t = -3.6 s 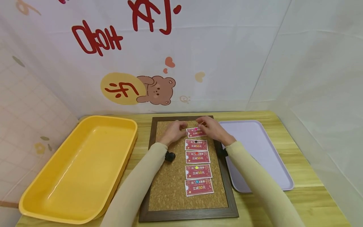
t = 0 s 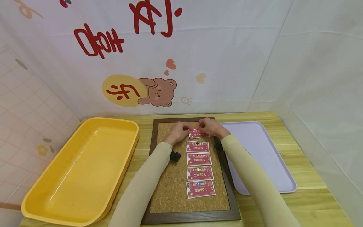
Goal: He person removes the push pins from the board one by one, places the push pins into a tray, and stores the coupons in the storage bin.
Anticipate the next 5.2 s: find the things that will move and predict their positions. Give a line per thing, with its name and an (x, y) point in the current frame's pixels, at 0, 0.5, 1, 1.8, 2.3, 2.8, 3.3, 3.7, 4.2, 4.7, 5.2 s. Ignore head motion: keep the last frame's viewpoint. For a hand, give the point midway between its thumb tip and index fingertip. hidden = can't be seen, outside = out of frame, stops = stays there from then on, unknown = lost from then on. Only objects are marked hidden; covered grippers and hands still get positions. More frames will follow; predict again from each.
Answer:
red paper coupon: (199, 134) (199, 133) (199, 134) (197, 132) (196, 129) (194, 130) (186, 132) (177, 133) (159, 134) (143, 139) (126, 137)
pink push pin: (198, 131) (198, 131) (198, 131) (202, 126) (204, 124) (205, 123) (210, 126) (217, 128) (226, 132) (233, 134) (236, 134)
left hand: (191, 131) (191, 131) (191, 131) (191, 127) (191, 125) (188, 126) (178, 127) (167, 129) (151, 128) (133, 128) (114, 129)
right hand: (198, 130) (198, 130) (199, 130) (203, 125) (204, 124) (205, 123) (211, 127) (218, 129) (229, 134) (236, 135) (239, 135)

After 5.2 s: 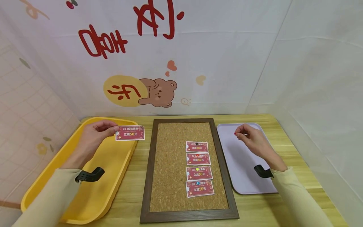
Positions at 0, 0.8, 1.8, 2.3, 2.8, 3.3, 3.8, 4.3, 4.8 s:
red paper coupon: (130, 133) (111, 136) (115, 143) (119, 143) (122, 146) stops
left hand: (116, 128) (100, 132) (104, 136) (107, 137) (107, 136) (110, 126) (137, 128) (163, 131) (179, 137)
right hand: (237, 135) (234, 134) (231, 138) (231, 138) (232, 136) (228, 135) (219, 135) (209, 138) (202, 139)

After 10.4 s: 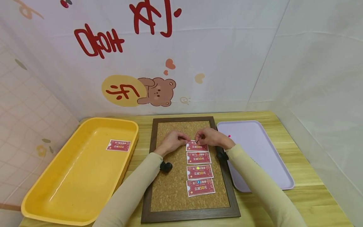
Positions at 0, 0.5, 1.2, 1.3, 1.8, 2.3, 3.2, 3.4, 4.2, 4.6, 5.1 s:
red paper coupon: (197, 146) (197, 146) (196, 144) (196, 142) (196, 142) (198, 141) (181, 141) (176, 141) (149, 140) (139, 139) (124, 139)
black push pin: (197, 142) (198, 142) (201, 137) (202, 136) (205, 135) (213, 132) (224, 129) (226, 129) (233, 133) (234, 133) (236, 134)
left hand: (189, 142) (189, 142) (188, 138) (188, 137) (188, 136) (188, 135) (170, 132) (164, 132) (136, 132) (125, 132) (109, 133)
right hand: (197, 144) (197, 144) (201, 138) (202, 137) (205, 135) (214, 132) (225, 131) (227, 132) (235, 134) (235, 134) (238, 135)

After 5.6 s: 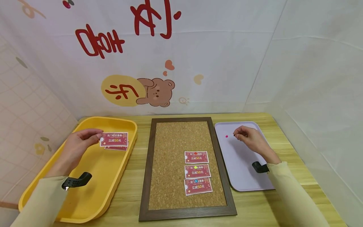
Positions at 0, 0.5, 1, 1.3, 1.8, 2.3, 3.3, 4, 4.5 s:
red paper coupon: (114, 139) (112, 142) (113, 147) (113, 150) (113, 152) stops
left hand: (100, 135) (100, 137) (101, 141) (101, 144) (102, 147) (101, 148) (114, 132) (144, 136) (168, 143)
right hand: (236, 136) (238, 137) (238, 139) (236, 140) (235, 140) (234, 141) (229, 137) (216, 140) (207, 145)

